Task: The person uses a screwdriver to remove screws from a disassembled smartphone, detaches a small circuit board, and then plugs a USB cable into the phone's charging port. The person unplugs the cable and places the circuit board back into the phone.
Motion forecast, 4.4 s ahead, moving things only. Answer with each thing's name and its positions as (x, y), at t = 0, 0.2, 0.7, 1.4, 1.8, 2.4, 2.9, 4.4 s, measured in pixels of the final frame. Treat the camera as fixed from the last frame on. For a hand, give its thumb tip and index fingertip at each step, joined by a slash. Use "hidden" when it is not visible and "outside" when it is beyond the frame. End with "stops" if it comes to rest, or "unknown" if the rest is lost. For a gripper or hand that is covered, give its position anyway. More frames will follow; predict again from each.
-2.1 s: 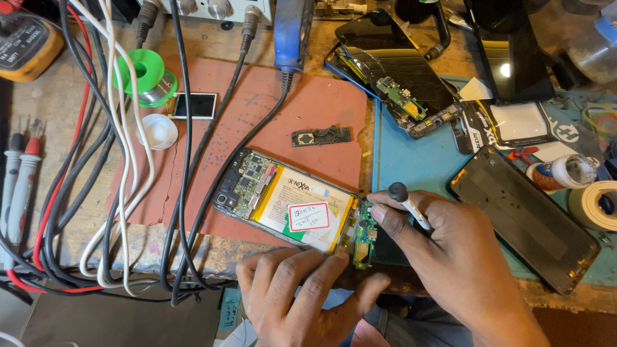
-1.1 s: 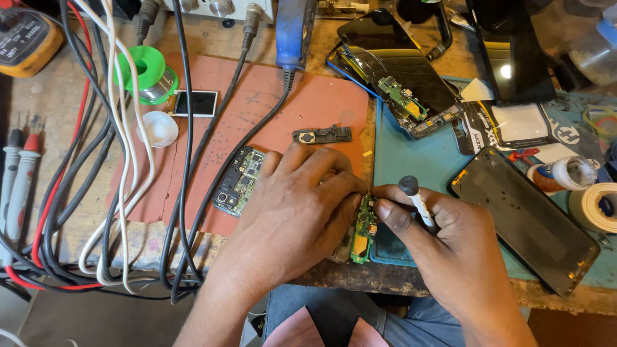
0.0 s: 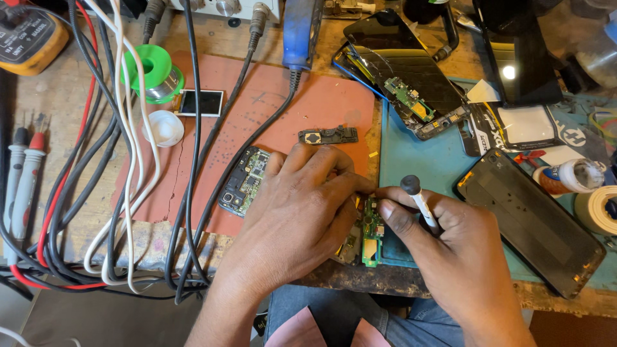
white screwdriver with black cap: (425, 211) (420, 225) (417, 231) (415, 229) (401, 267) (398, 237) (398, 232) (392, 240)
small green circuit board: (371, 232) (364, 234) (367, 223) (362, 225) (363, 223) (359, 226) (357, 234) (357, 233)
left hand: (355, 211)/(360, 189) (357, 209)/(363, 190) (364, 240)/(351, 202) (365, 281)/(350, 244) (365, 284)/(351, 249) (375, 289)/(348, 250) (378, 287)/(345, 221) (362, 281)/(334, 221)
right hand: (389, 210)/(387, 201) (386, 216)/(389, 204) (391, 217)/(392, 205) (387, 218)/(393, 202) (390, 270)/(372, 230) (396, 244)/(373, 201) (392, 243)/(377, 200) (385, 247)/(368, 202)

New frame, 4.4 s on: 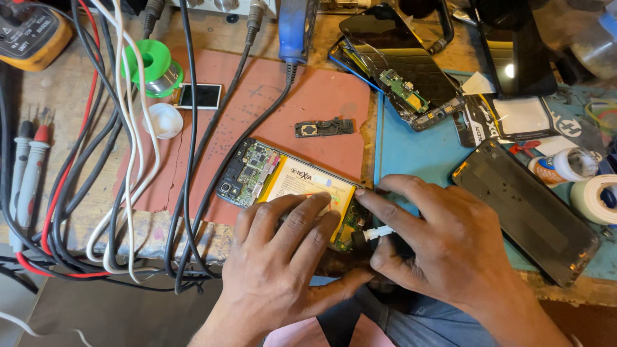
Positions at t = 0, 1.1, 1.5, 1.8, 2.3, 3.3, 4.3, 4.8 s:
white screwdriver with black cap: (388, 230) (382, 238) (414, 193) stops
white USB cable: hidden hidden hidden hidden hidden (375, 238) (370, 229) (369, 226)
left hand: (358, 272)/(330, 212) (371, 285)/(333, 216) (371, 294)/(334, 236) (343, 330)/(322, 335) (265, 247)/(266, 248) (343, 293)/(331, 287) (348, 256)/(352, 221) (349, 253)/(351, 220)
right hand: (382, 238)/(364, 193) (391, 250)/(373, 208) (421, 217)/(411, 173) (437, 227)/(453, 203) (389, 343)/(388, 321) (383, 258)/(384, 224) (373, 244)/(376, 221) (372, 242)/(372, 216)

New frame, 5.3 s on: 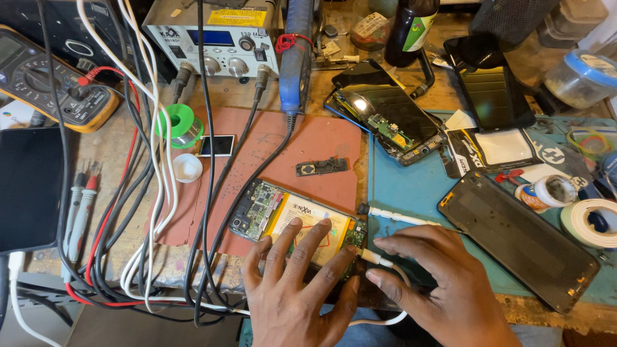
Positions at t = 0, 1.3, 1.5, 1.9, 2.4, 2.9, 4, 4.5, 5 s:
opened smartphone with exposed battery: (298, 224) (295, 234) stops
white USB cable: (374, 257) (369, 280) stops
left hand: (351, 282)/(351, 250) (337, 297)/(344, 268) (338, 297)/(347, 269) (341, 299)/(348, 273) (339, 297)/(346, 270) (343, 298)/(348, 270) (354, 299)/(347, 241) (369, 301)/(353, 239) (361, 299)/(352, 246)
right hand: (376, 279)/(382, 243) (381, 297)/(390, 280) (380, 296)/(386, 280) (377, 293)/(387, 278) (380, 295)/(360, 249) (360, 294)/(361, 250) (399, 266)/(394, 233) (397, 267)/(395, 236) (396, 267)/(395, 239)

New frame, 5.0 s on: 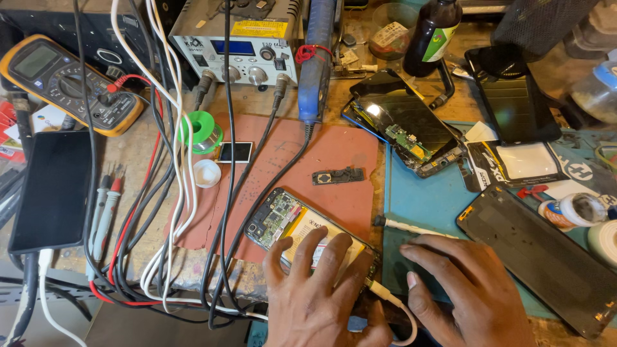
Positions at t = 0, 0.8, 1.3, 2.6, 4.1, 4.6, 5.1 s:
white USB cable: (381, 291) (381, 291) (381, 291) (383, 293) (400, 294) (404, 329) hidden
left hand: (374, 311)/(366, 256) (365, 309)/(369, 259) (372, 303)/(348, 242) (373, 318)/(355, 283) (356, 298)/(355, 284) (367, 284)/(354, 272) (361, 275)/(350, 275)
right hand: (410, 279)/(411, 251) (411, 278)/(410, 254) (412, 279)/(412, 255) (394, 306)/(401, 293) (409, 310)/(419, 296) (413, 334)/(417, 323) (408, 331)/(408, 315)

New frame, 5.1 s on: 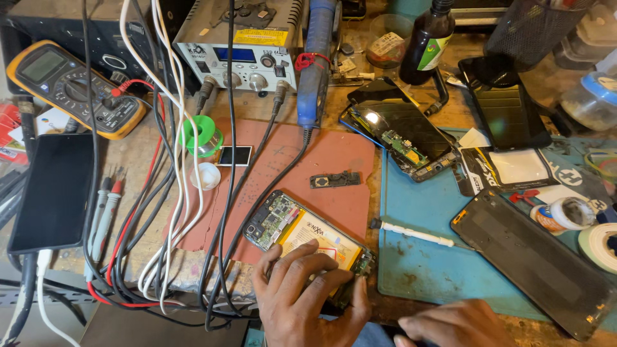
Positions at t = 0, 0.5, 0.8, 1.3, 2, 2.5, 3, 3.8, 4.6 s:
opened smartphone with exposed battery: (309, 248) (312, 247) (313, 246) (311, 247) (325, 253) (332, 254) (334, 255) (336, 258) (336, 264)
white screwdriver with black cap: (421, 235) (421, 235) (421, 235) (421, 235) (421, 235) (421, 235) (414, 211) (401, 207) (401, 207)
small green circuit board: (362, 268) (362, 271) (363, 272) (364, 274) (388, 290) (391, 289) (393, 290) (395, 292) (394, 297)
left hand: (356, 279)/(346, 278) (361, 287)/(347, 276) (347, 295)/(321, 254) (353, 295)/(359, 229) (372, 295)/(382, 252) (377, 276)/(389, 246) (382, 268)/(385, 251) (387, 275)/(386, 253) (386, 275)/(386, 255)
right hand: (403, 336)/(403, 320) (362, 260)/(377, 272) (363, 261)/(383, 260) (376, 262)/(392, 265) (406, 278)/(412, 270) (409, 275)/(418, 271) (412, 276)/(422, 276) (407, 276)/(422, 277) (403, 277)/(420, 281)

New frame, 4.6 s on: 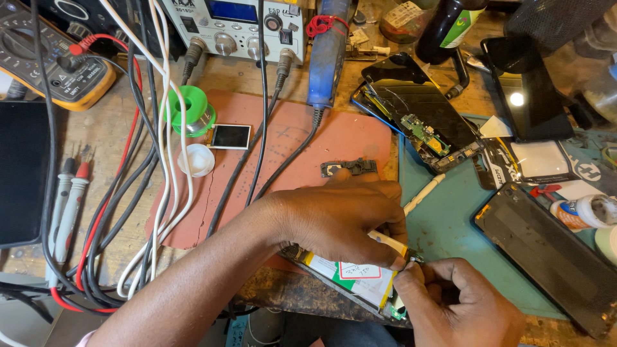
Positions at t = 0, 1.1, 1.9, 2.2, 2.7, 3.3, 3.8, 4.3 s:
opened smartphone with exposed battery: (339, 256) (339, 251) (338, 250) (337, 249) (331, 254) (311, 274) (299, 280) (291, 281)
small green circuit board: (403, 292) (430, 286) (460, 269) (454, 265) (439, 240) (433, 232) stops
left hand: (396, 270)/(392, 247) (394, 265)/(395, 241) (405, 322)/(398, 228) (409, 270)/(389, 217) (398, 320)/(372, 244) (354, 340)/(337, 304) (319, 332)/(294, 315) (293, 342)/(261, 311)
right hand: (406, 268)/(423, 272) (443, 280)/(446, 276) (471, 261)/(486, 245) (465, 249)/(464, 235) (437, 258)/(442, 238) (378, 315)/(381, 286) (359, 318)/(365, 297) (356, 330)/(353, 289)

